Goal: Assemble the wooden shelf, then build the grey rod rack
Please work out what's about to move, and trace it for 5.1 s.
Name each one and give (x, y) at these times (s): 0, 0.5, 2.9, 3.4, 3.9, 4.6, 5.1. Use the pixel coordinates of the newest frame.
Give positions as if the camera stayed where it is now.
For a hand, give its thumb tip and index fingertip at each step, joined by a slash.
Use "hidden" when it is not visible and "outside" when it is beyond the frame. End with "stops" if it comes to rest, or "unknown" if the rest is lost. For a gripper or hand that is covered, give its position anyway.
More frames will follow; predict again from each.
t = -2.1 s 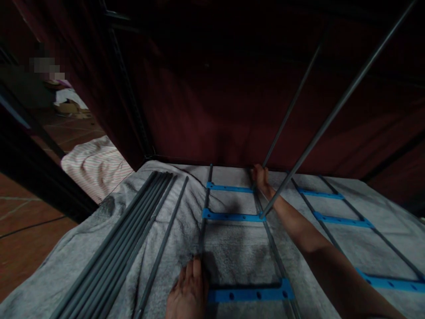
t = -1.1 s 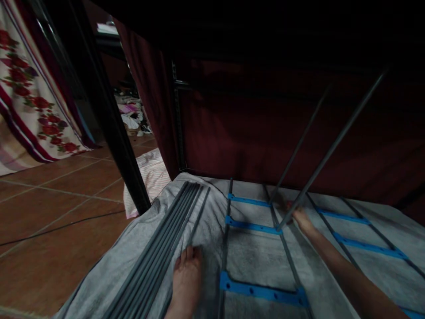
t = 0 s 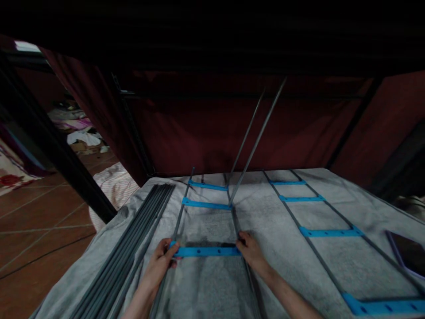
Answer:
grey and blue rack side frame with two cross rods: (207, 223) hidden (166, 214) stops
grey and blue ladder-shaped rack side frame: (313, 214) (313, 214) (313, 214) (313, 209) (305, 206) (323, 205) (321, 200)
right hand: (238, 242)/(235, 235) (215, 269)/(207, 266) (312, 225)/(307, 225) (329, 229)/(323, 228) (339, 219)/(329, 214) (370, 202)/(352, 210) (368, 200)/(368, 222)

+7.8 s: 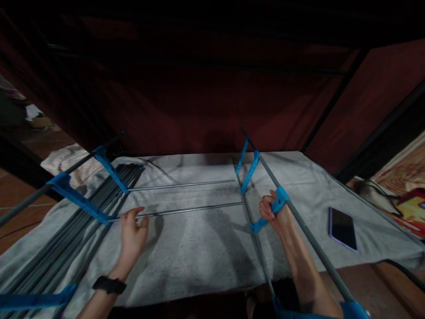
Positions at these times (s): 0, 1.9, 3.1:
grey and blue rack side frame with two cross rods: (58, 229) (81, 200) (60, 220)
grey and blue ladder-shaped rack side frame: (259, 188) (261, 201) (268, 211)
left hand: (146, 216)/(144, 209) (215, 212)/(219, 204) (204, 212)/(212, 209)
right hand: (270, 189)/(271, 211) (238, 189)/(241, 195) (239, 195)/(244, 201)

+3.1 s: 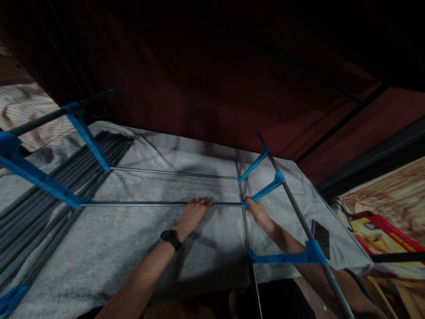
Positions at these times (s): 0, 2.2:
grey and blue rack side frame with two cross rods: (27, 211) (52, 196)
left hand: (205, 209)/(213, 206) (204, 179)/(209, 178)
right hand: (245, 198)/(247, 204) (235, 176)/(236, 180)

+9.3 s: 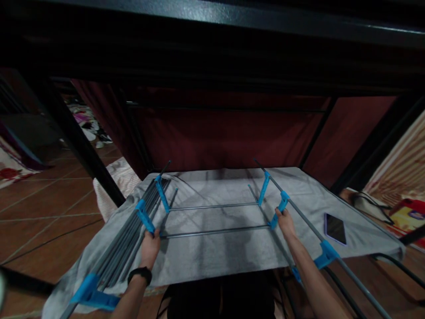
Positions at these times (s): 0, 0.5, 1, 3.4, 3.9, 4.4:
right hand: (277, 209)/(274, 210) (274, 217)/(276, 213) (229, 190)/(231, 185) (226, 180)/(230, 176) (226, 180)/(230, 176) (237, 199)/(234, 197)

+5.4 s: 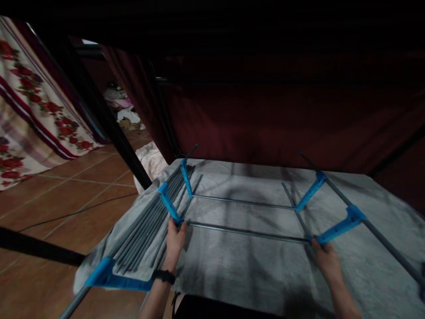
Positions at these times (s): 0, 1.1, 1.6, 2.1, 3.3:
grey and blue rack side frame with two cross rods: (153, 230) (140, 255) (138, 234) (142, 228) (148, 221)
grey and blue ladder-shaped rack side frame: (360, 257) (369, 271) (384, 302) (386, 305) (382, 302)
left hand: (182, 222)/(177, 217) (170, 235)/(171, 231) (191, 230)/(185, 223) (187, 202)/(183, 196) (226, 210)/(225, 211)
right hand: (312, 240)/(311, 240) (321, 261)/(321, 263) (310, 265)/(312, 256) (301, 221)/(301, 213) (298, 211)/(300, 216)

